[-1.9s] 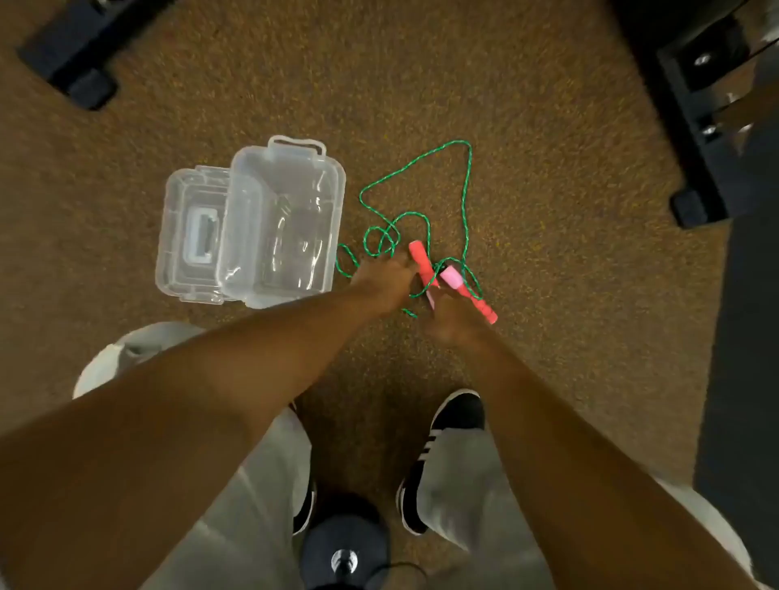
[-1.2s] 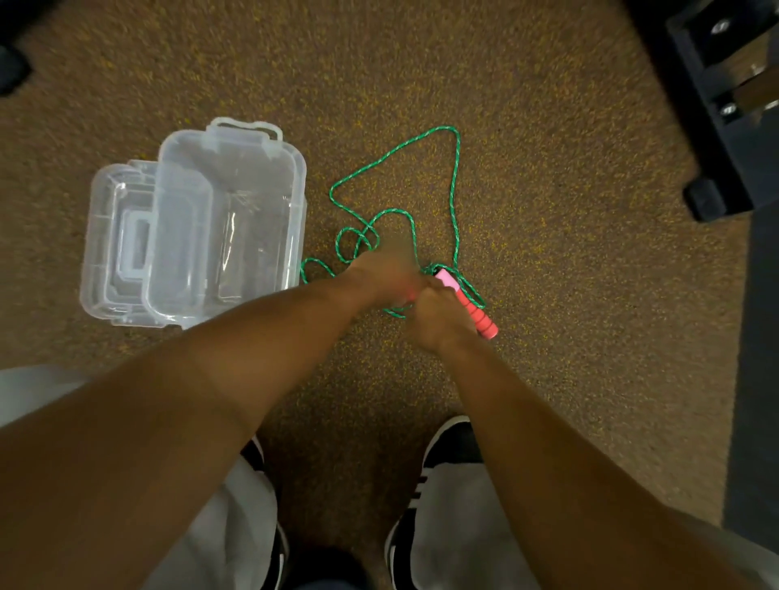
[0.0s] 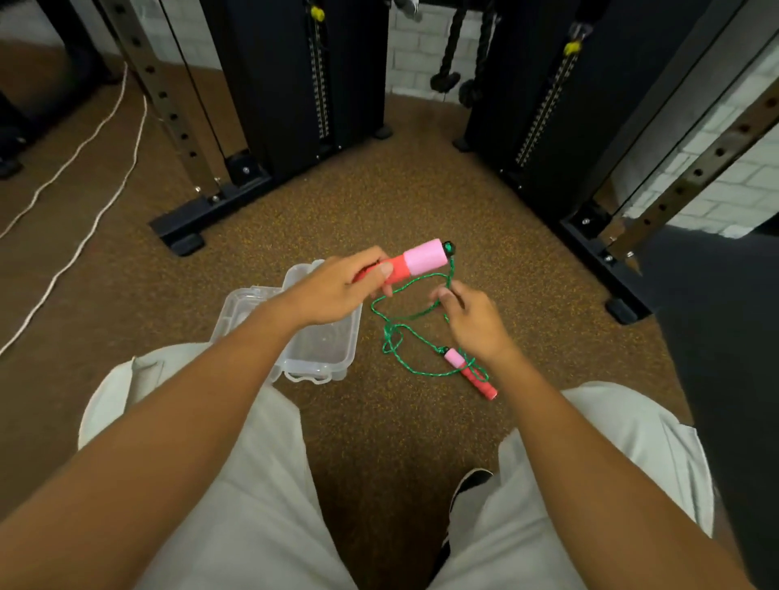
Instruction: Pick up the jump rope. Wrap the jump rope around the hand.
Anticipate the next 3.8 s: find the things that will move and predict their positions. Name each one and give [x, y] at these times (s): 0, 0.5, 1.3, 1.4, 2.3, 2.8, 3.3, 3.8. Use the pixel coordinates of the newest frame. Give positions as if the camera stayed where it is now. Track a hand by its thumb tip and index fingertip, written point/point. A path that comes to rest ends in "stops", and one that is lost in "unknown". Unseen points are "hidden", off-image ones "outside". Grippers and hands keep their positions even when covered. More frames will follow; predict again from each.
green jump rope with pink and red handles: [424, 298] [411, 345] [409, 333] [410, 334] [377, 310] [376, 309] [397, 326] [397, 321]
left hand: [389, 269]/[390, 281] [402, 288]/[406, 297] [388, 274]/[398, 296] [393, 273]/[396, 304] [381, 252]/[402, 259] [373, 255]/[401, 254] [392, 272]/[418, 284] [401, 265]/[419, 271]
right hand: [442, 292]/[432, 303] [413, 277]/[404, 275] [447, 272]/[443, 272] [448, 265]/[445, 267] [382, 315]/[371, 306] [397, 308]/[391, 309] [407, 271]/[408, 264] [417, 264]/[410, 257]

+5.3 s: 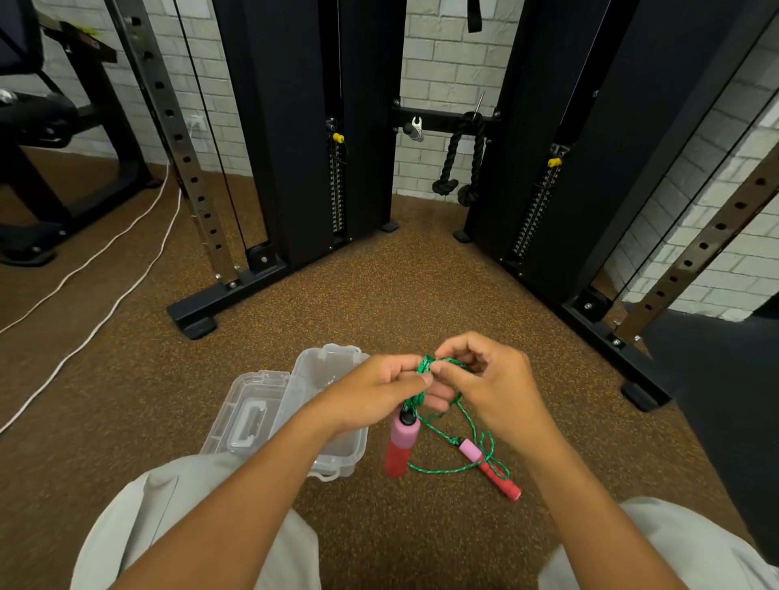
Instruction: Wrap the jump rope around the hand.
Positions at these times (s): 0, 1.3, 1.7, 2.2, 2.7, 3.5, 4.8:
green jump rope with pink and red handles: [414, 416] [405, 395] [420, 416] [425, 414] [412, 389] [417, 411] [412, 385]
left hand: [427, 379]/[443, 383] [405, 352]/[423, 332] [425, 383]/[442, 386] [428, 364]/[448, 364] [384, 309]/[430, 324] [412, 335]/[449, 378] [386, 315]/[431, 343]
right hand: [434, 368]/[436, 360] [421, 390]/[418, 390] [446, 370]/[443, 365] [446, 355]/[440, 358] [425, 381]/[410, 384] [429, 382]/[427, 380] [422, 393]/[421, 400]

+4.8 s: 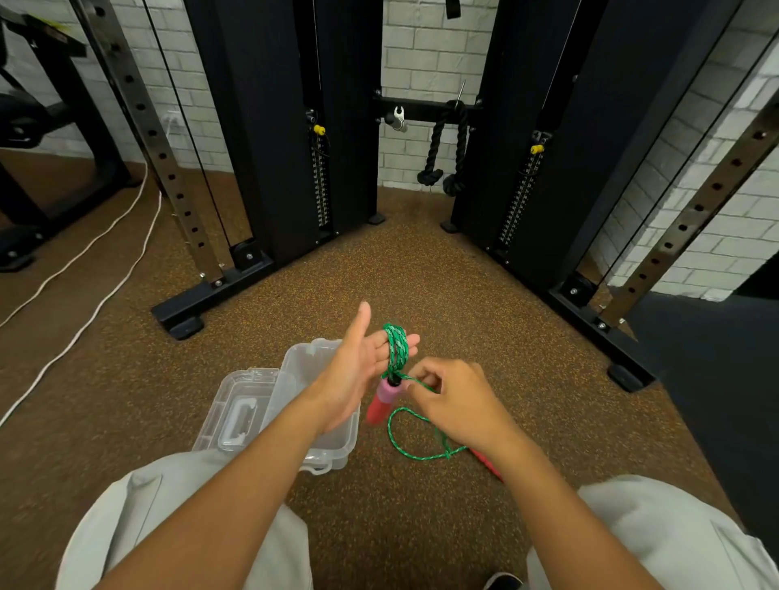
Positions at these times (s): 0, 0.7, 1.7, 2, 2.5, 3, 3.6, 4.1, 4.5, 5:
green jump rope with pink and red handles: [396, 375] [404, 401] [401, 369] [391, 369] [408, 410] [416, 391] [398, 370] [391, 368] [406, 405] [402, 390]
left hand: [367, 306]/[415, 332] [391, 321]/[430, 389] [354, 296]/[421, 320] [368, 305]/[408, 324] [409, 337]/[434, 396] [373, 307]/[445, 364] [372, 308]/[413, 334] [373, 312]/[407, 329] [405, 331]/[427, 407] [384, 314]/[420, 401]
right hand: [406, 382]/[406, 390] [421, 370]/[421, 368] [412, 368]/[400, 379] [403, 382]/[397, 389] [426, 375]/[423, 378] [438, 358]/[426, 360] [407, 386]/[403, 390] [411, 379]/[401, 376] [418, 375]/[422, 381] [435, 375]/[440, 364]

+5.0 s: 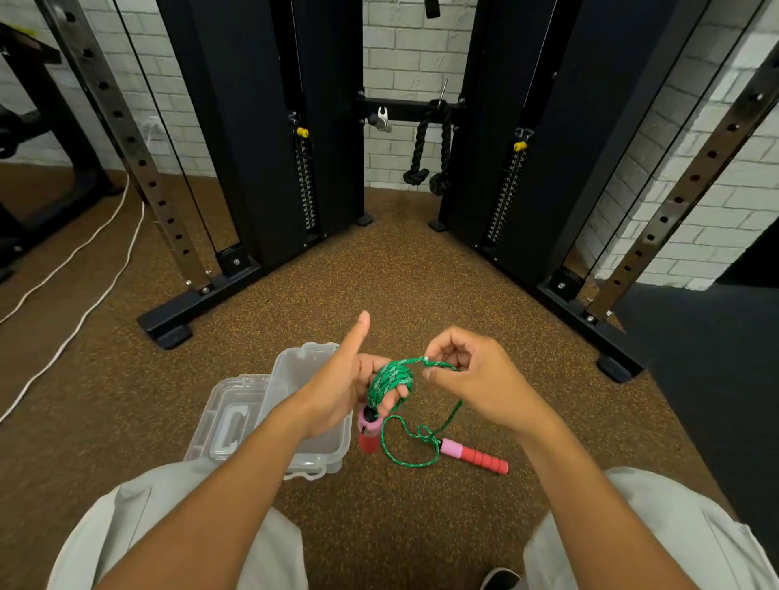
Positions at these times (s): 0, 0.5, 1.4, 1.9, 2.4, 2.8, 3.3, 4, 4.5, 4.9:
green jump rope with pink and red handles: [391, 392] [389, 383] [377, 359] [400, 397] [393, 385] [385, 358] [373, 348] [407, 398] [402, 378] [393, 353]
left hand: [370, 317]/[409, 401] [358, 308]/[413, 379] [347, 304]/[387, 322] [387, 328]/[432, 385] [359, 306]/[418, 384] [320, 290]/[409, 326] [324, 294]/[379, 310] [415, 357]/[433, 391] [365, 310]/[433, 360] [345, 299]/[408, 319]
right hand: [423, 375]/[427, 364] [428, 352]/[422, 372] [399, 378]/[398, 388] [412, 369]/[414, 368] [422, 352]/[418, 355] [414, 362]/[405, 367] [391, 384]/[387, 389] [421, 364]/[418, 368] [428, 349]/[416, 352] [409, 375]/[397, 381]

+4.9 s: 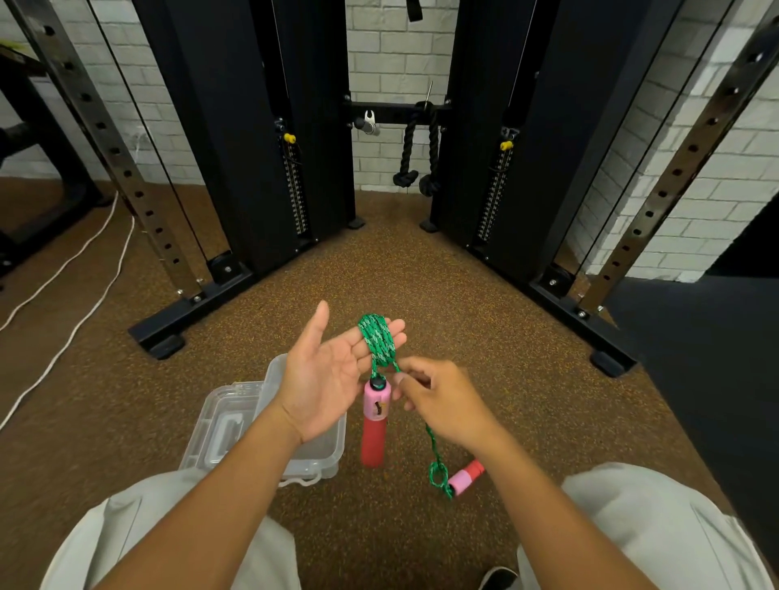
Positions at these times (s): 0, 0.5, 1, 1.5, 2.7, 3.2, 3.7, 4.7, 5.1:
green jump rope with pink and red handles: [380, 356] [362, 353] [388, 416] [378, 398] [377, 375] [388, 415] [392, 390] [378, 366] [376, 371]
left hand: [328, 304]/[394, 322] [333, 305]/[359, 319] [386, 347]/[409, 427] [353, 318]/[399, 403] [358, 320]/[389, 343] [383, 340]/[418, 416] [344, 311]/[420, 384] [306, 295]/[399, 335] [318, 301]/[394, 347]
right hand: [396, 377]/[385, 384] [383, 395]/[385, 409] [400, 375]/[396, 380] [411, 365]/[408, 366] [394, 409]/[395, 417] [415, 396]/[402, 400] [413, 348]/[410, 356] [405, 391]/[406, 369] [418, 372]/[412, 371]

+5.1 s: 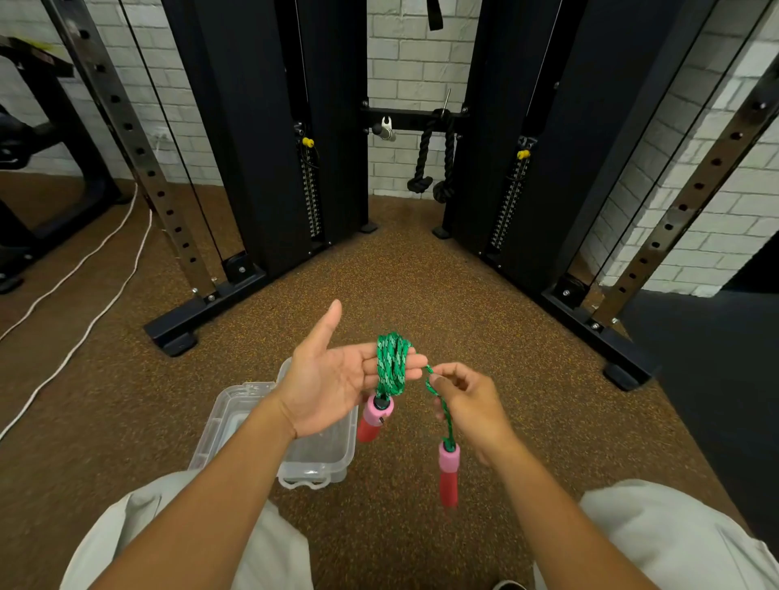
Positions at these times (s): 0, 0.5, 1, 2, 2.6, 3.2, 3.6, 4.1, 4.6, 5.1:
green jump rope with pink and red handles: [393, 377] [397, 377] [375, 353] [390, 384] [401, 376] [398, 414] [408, 406] [403, 397] [394, 408] [398, 392]
left hand: [341, 306]/[412, 354] [345, 308]/[419, 354] [313, 291]/[390, 324] [395, 341]/[412, 395] [381, 326]/[428, 363] [413, 354]/[432, 424] [399, 341]/[436, 413] [421, 375]/[433, 385] [415, 399]/[420, 397] [407, 374]/[408, 365]
right hand: [434, 380]/[428, 378] [415, 407]/[423, 375] [422, 382]/[432, 374] [450, 346]/[437, 360] [411, 410]/[408, 424] [424, 402]/[420, 397] [431, 375]/[428, 371] [429, 364]/[407, 368] [405, 387]/[385, 380] [409, 374]/[402, 364]

